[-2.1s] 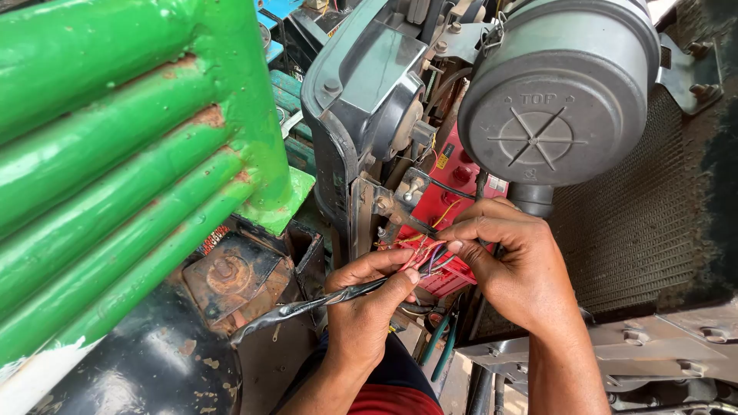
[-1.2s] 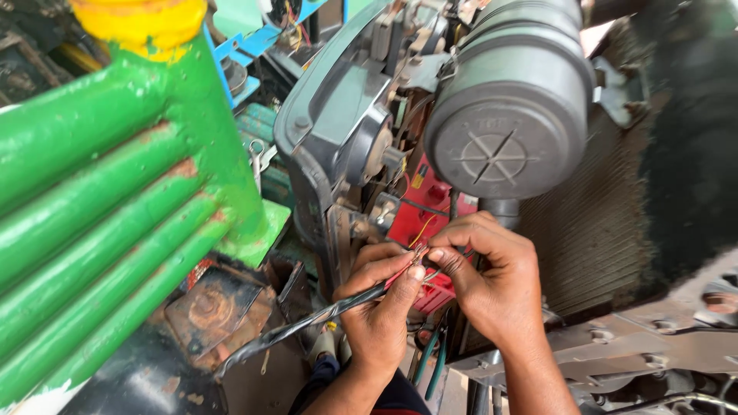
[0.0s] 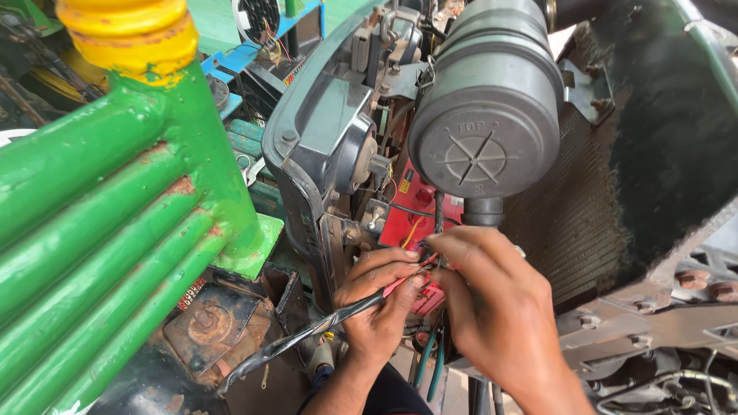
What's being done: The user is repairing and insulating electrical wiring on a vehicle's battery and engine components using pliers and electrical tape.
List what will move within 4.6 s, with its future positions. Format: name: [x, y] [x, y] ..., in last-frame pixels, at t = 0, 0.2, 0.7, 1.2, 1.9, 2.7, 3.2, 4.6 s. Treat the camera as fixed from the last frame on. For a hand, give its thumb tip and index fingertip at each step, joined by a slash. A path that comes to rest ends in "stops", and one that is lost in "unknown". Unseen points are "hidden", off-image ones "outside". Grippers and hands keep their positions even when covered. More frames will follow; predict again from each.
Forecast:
black-taped wiring harness: [375, 299] [377, 304] [377, 302] [373, 304] [367, 304] [376, 300] [369, 300] [356, 286]
left hand: [419, 276]/[413, 266] [426, 285]/[417, 269] [418, 287]/[413, 263] [415, 284]/[412, 274] [412, 282]/[410, 270] [413, 284]/[412, 274] [410, 288]/[406, 273] [404, 266]/[399, 248]
right hand: [445, 275]/[437, 241] [435, 306]/[422, 272] [417, 288]/[438, 282] [435, 279]/[423, 301] [453, 320]/[418, 283] [434, 276]/[431, 298] [454, 287]/[443, 276] [411, 260]/[413, 258]

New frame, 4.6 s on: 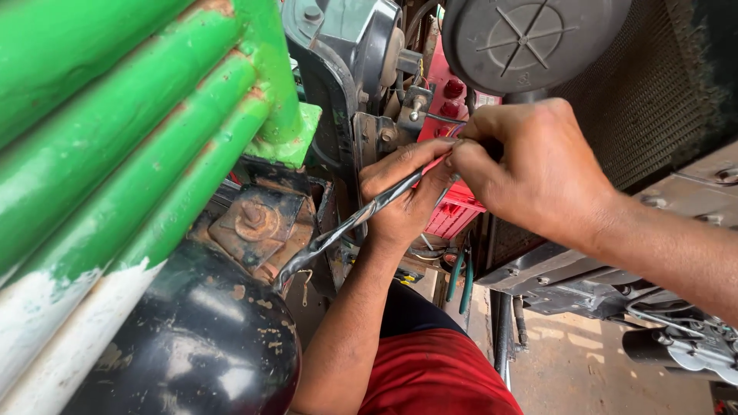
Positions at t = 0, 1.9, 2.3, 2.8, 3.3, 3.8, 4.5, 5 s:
black-taped wiring harness: [404, 186] [432, 190] [416, 193] [417, 211] [428, 213] stops
red-handled pliers: hidden hidden [643, 303] [577, 185] [591, 244] [601, 188] [598, 211] [635, 266]
left hand: [457, 157]/[449, 139] [470, 178]/[475, 159] [460, 176]/[461, 163] [460, 189]/[462, 176] [476, 187]/[475, 176] [475, 186]/[478, 177] [482, 193]/[482, 182] [472, 215]/[448, 188]

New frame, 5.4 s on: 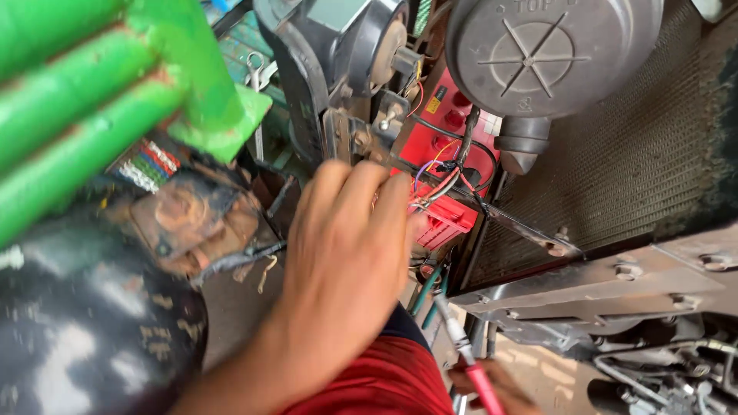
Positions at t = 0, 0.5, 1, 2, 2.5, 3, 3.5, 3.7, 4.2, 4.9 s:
black-taped wiring harness: [424, 202] [417, 225] [395, 216] [384, 210] stops
red-handled pliers: [519, 346] [447, 367] [452, 365] [456, 342] [440, 323] [442, 264] stops
red wire with taped end: [473, 193] [473, 193] [473, 193] [461, 196] [464, 215] [462, 205] [495, 164] [517, 150] [508, 163] [483, 158]
left hand: [418, 214]/[406, 188] [436, 196]/[427, 222] [428, 167]/[422, 196] [473, 216]/[477, 235] [458, 246]/[483, 251] [438, 229]/[457, 228] [516, 264]/[533, 228] [496, 164]/[500, 128] [483, 167]/[490, 157] [475, 161]/[473, 161]

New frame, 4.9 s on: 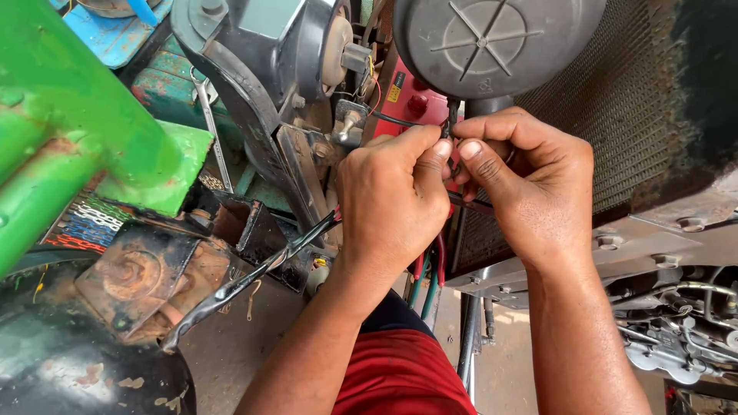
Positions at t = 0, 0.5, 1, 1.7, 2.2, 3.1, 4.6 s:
red wire with taped end: [450, 136] [448, 144] [460, 152] [433, 117] [434, 144] [428, 144] [445, 148]
left hand: [442, 141]/[440, 141] [439, 145]/[445, 145] [457, 163]/[447, 155] [442, 141]/[435, 146] [424, 151]/[430, 149] [413, 149]/[418, 132] [428, 165]/[434, 157]
right hand: [464, 141]/[457, 134] [459, 147]/[455, 140] [472, 148]/[541, 97] [483, 160]/[549, 126] [441, 146]/[437, 137] [433, 152]/[434, 146] [463, 147]/[468, 146]

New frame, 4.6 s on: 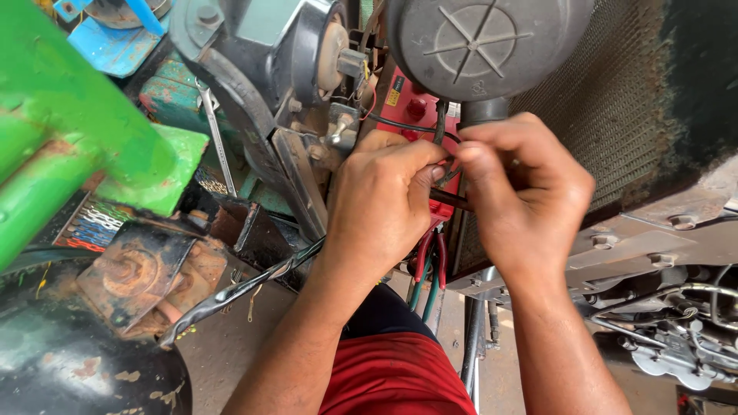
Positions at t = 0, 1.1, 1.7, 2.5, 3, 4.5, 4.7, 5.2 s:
teal-handled wire cutters: [423, 288] [441, 298] [559, 299] [505, 237] [513, 273] [483, 290] [551, 301] [516, 289]
red wire with taped end: [450, 150] [453, 166] [456, 143] [460, 179] [476, 199] [471, 214] [476, 213] [508, 228]
left hand: [434, 167]/[440, 159] [446, 167]/[448, 161] [446, 154]/[452, 135] [449, 194]/[479, 109] [495, 241]/[477, 147] [509, 251]/[461, 180] [522, 272]/[459, 175] [500, 224]/[486, 217]
right hand: [468, 149]/[472, 148] [447, 330]/[447, 323] [566, 335]/[557, 295] [546, 301]/[538, 263] [515, 349]/[503, 274] [452, 344]/[495, 276] [475, 345]/[539, 278] [488, 351]/[511, 282]

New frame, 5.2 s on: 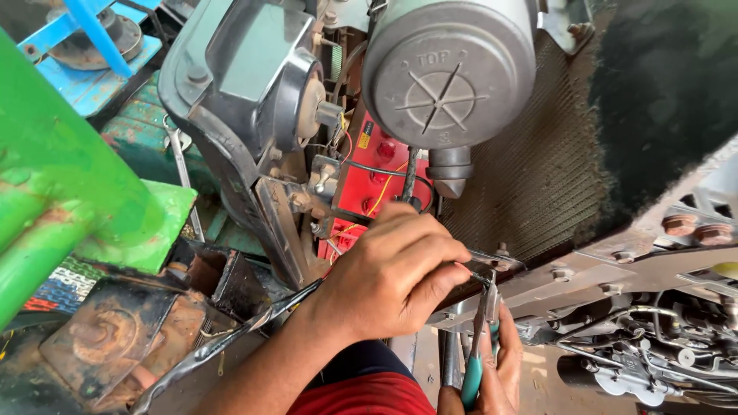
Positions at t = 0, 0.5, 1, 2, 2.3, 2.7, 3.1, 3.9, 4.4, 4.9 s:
black-taped wiring harness: [314, 288] [314, 288] [314, 288] [314, 288] [314, 288] [314, 288] [314, 288] [314, 288] [376, 251] [362, 265]
teal-handled wire cutters: [482, 340] [483, 325] [493, 327] [485, 394] [460, 386] [425, 352] [403, 285] [405, 304] stops
red wire with taped end: [473, 272] [474, 263] [475, 253] [478, 228] [433, 185] [457, 233] [457, 233] [457, 233] [457, 233] [452, 206]
left hand: [465, 270]/[452, 264] [473, 267]/[463, 259] [468, 276]/[475, 256] [464, 247]/[481, 230] [439, 211]/[458, 184] [412, 258]/[400, 172] [360, 405]/[365, 393] [355, 309]/[353, 291] [357, 283]/[350, 280] [348, 274]/[337, 266]
right hand: [459, 385]/[477, 316] [457, 374]/[479, 306] [488, 365]/[491, 306] outside/[454, 339] outside/[444, 375] [460, 414]/[405, 341] [397, 311]/[392, 298] [387, 338]/[373, 344] [428, 305]/[421, 297] [436, 230]/[444, 220]

